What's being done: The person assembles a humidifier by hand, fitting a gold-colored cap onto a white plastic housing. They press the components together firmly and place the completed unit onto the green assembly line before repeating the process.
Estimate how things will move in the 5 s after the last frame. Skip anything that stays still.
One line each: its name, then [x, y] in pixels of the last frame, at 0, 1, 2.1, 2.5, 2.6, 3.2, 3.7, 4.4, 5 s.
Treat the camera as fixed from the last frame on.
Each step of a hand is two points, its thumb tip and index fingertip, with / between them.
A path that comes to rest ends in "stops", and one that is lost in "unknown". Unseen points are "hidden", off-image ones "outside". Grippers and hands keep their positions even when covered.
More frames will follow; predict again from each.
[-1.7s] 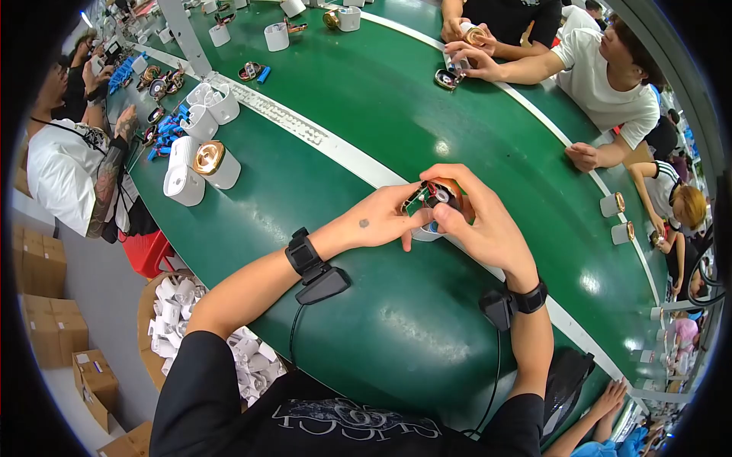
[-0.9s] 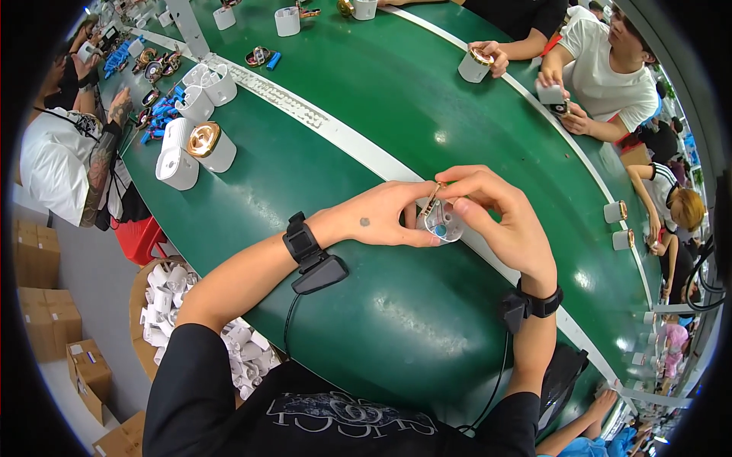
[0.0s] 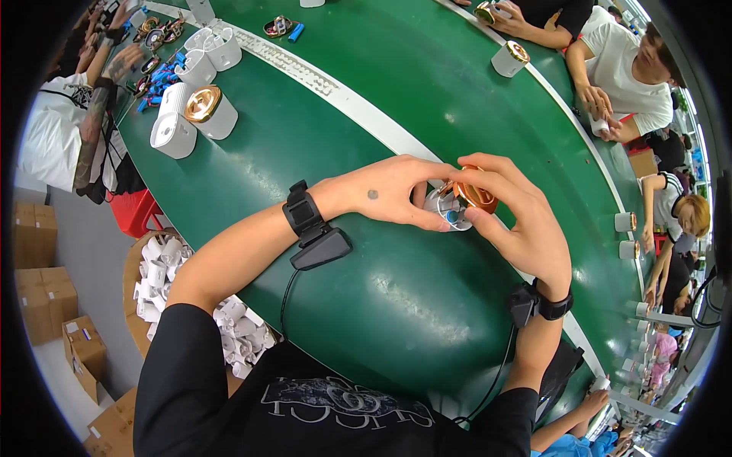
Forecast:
white plastic housing: [450, 208] [455, 210] [457, 216] [457, 218] [457, 218] [455, 217] [454, 218] [447, 218] [460, 222]
gold cap assembly: [475, 191] [480, 196] [491, 206] [489, 208] [491, 208] [490, 208] [485, 209] [474, 220] [500, 218]
left hand: [441, 228]/[465, 181] [462, 233]/[458, 199] [454, 242]/[464, 200] [455, 243]/[464, 200] [454, 242]/[464, 201] [453, 240]/[469, 196] [452, 241]/[471, 195] [452, 250]/[466, 210] [454, 249]/[464, 210]
right hand: [474, 214]/[459, 176] [479, 214]/[471, 170] [491, 232]/[478, 183] [490, 234]/[476, 185] [491, 234]/[476, 186] [490, 233]/[475, 185] [486, 232]/[469, 185] [470, 246]/[468, 192] [494, 249]/[489, 188]

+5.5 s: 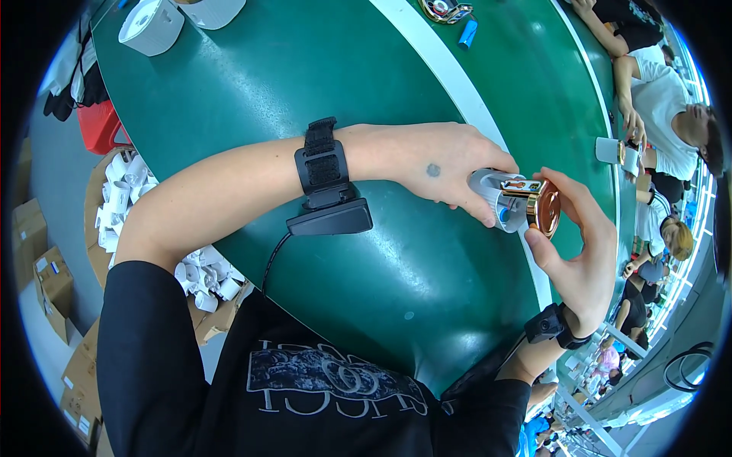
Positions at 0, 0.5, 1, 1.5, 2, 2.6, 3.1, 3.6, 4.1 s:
white plastic housing: [498, 198] [498, 196] [507, 204] [493, 201] [480, 155] [481, 140] [366, 134] outside outside
gold cap assembly: [546, 208] [542, 208] [550, 213] [510, 197] [500, 163] hidden hidden outside outside
gold cap with blue battery: [444, 9] [444, 9] [444, 9] [444, 9] [444, 9] [444, 9] [444, 9] [444, 9] [574, 159]
left hand: [486, 226]/[503, 183] [492, 222]/[505, 186] [485, 228]/[511, 190] [515, 232]/[511, 209] [517, 184]/[506, 170] [452, 254]/[424, 214] [404, 232]/[427, 180] [386, 9]/outside outside
right hand: [530, 237]/[546, 174] [528, 235]/[543, 171] [532, 241]/[543, 179] [499, 233]/[525, 174] [494, 168]/[513, 140] [528, 137]/[462, 161] [436, 157]/[431, 123] [520, 130]/[549, 123] [558, 133]/[555, 118]

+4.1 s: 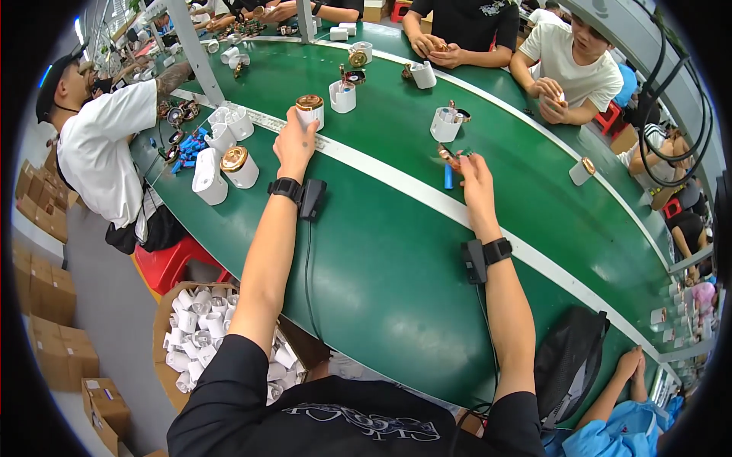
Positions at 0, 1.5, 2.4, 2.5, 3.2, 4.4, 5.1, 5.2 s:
white plastic housing: [311, 117] [342, 146] stops
gold cap assembly: [309, 103] [339, 131] stops
gold cap with blue battery: [450, 158] [168, 123] hidden hidden hidden hidden hidden hidden
white plastic housing: [445, 125] [445, 125] [445, 125] [445, 125] [436, 196] [465, 245] [476, 262] [472, 264]
gold cap assembly: [461, 115] [461, 115] [461, 115] [461, 115] [470, 188] [467, 207] [479, 231] [481, 234]
left hand: [314, 121]/[292, 106] [175, 105]/[168, 102] [458, 191]/[455, 158] [456, 192]/[453, 158] [449, 197]/[442, 159] [457, 238]/[465, 212] [479, 246]/[484, 227] [481, 248]/[486, 227]
right hand: [458, 156]/[457, 149] [392, 182]/[387, 182] [499, 149]/[521, 139] [494, 155]/[513, 145] [476, 157]/[456, 172] [472, 185]/[458, 192] [481, 221]/[470, 216] [475, 235]/[470, 221]

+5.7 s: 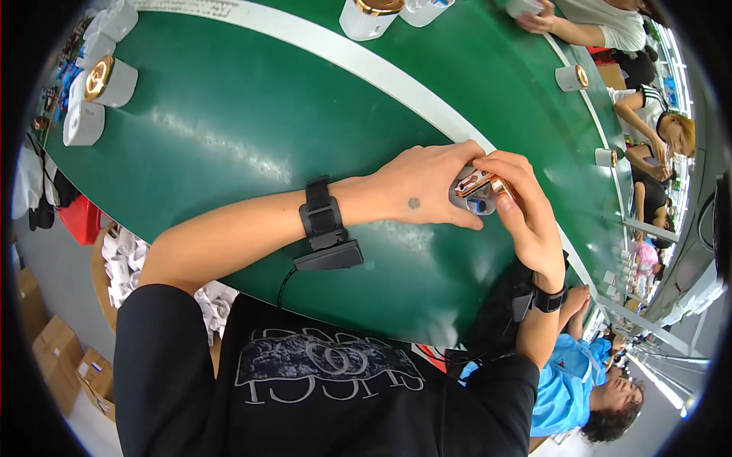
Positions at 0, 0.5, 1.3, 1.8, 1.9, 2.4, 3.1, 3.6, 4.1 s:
white plastic housing: [471, 192] [467, 196] [466, 192] [467, 196] [461, 200] [292, 5] outside stops
gold cap assembly: [496, 186] [511, 205] [494, 200] [482, 201] [475, 201] outside outside stops
white plastic housing: [423, 10] [423, 10] [423, 10] [423, 10] [423, 10] [423, 10] [516, 119] [472, 182] [477, 201]
gold cap assembly: outside outside outside outside outside outside [571, 104] [526, 208] [516, 202]
left hand: [478, 218]/[480, 170] [465, 224]/[487, 181] [465, 225]/[476, 180] [482, 209]/[488, 191] [480, 207]/[484, 189] outside [502, 173]/[502, 98] [472, 214]/[480, 163] [471, 217]/[487, 179]
right hand: [494, 204]/[483, 164] [489, 231]/[505, 175] [487, 221]/[494, 166] [446, 229]/[476, 148] [444, 227]/[474, 147] [495, 83]/[518, 64] [568, 90]/[547, 91] [536, 191]/[522, 173] [528, 193]/[512, 169]

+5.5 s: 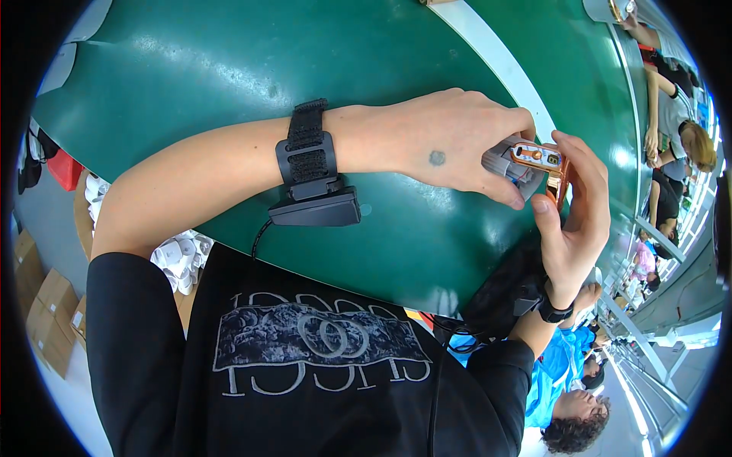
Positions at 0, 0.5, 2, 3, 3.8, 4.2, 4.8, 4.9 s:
white plastic housing: outside outside outside outside outside [601, 31] stops
gold cap assembly: outside outside outside outside outside [640, 39] stops
white plastic housing: outside outside outside outside [535, 48] [572, 66] [613, 119] [613, 119]
gold cap assembly: hidden hidden hidden hidden [553, 45] [593, 68] [629, 118] [629, 118]
white plastic housing: [511, 167] [510, 168] [580, 133] [605, 133] [673, 220] stops
gold cap assembly: [557, 174] [552, 187] [607, 169] [625, 139] [686, 230] stops
left hand: [509, 203]/[520, 144] [510, 211]/[517, 146] [518, 156]/[545, 94] [509, 83]/outside outside unknown
right hand: [532, 191]/[557, 149] [514, 201]/[553, 153] [539, 138]/[597, 112] [572, 115]/[601, 103] [528, 53]/[566, 32] [558, 74]/[601, 65] [523, 96]/[577, 43] [517, 67]/[576, 15]

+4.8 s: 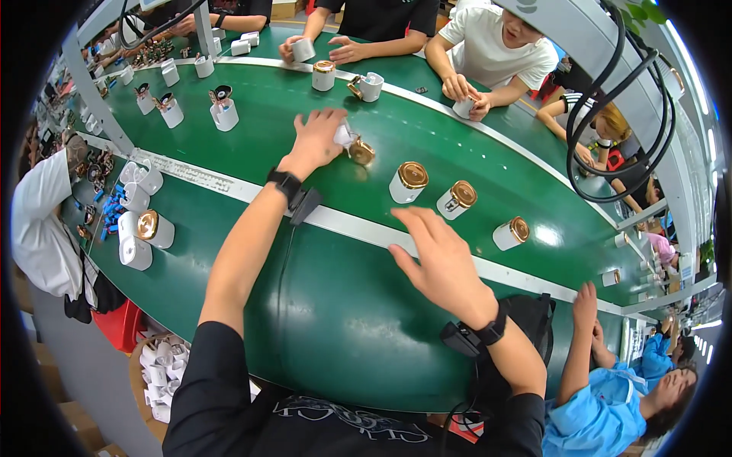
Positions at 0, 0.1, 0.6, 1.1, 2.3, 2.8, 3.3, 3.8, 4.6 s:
white plastic housing: [342, 135] [352, 152] [343, 257] [346, 275] [341, 281] stops
gold cap assembly: [361, 152] [380, 148] [373, 257] [357, 266] [349, 273] [357, 278] [354, 276] [360, 278] [354, 276]
left hand: [331, 146]/[342, 115] [351, 168]/[349, 130] [371, 269]/[373, 223] [395, 277]/[390, 254] [400, 295]/[402, 260] [403, 294]/[404, 257] stops
right hand: [398, 254]/[400, 210] [387, 242]/[388, 199] [403, 255]/[404, 225] [411, 244]/[404, 249] [394, 287]/[408, 238] [399, 296]/[405, 243] [398, 294]/[402, 244] [401, 288]/[410, 242] [396, 293]/[402, 243]

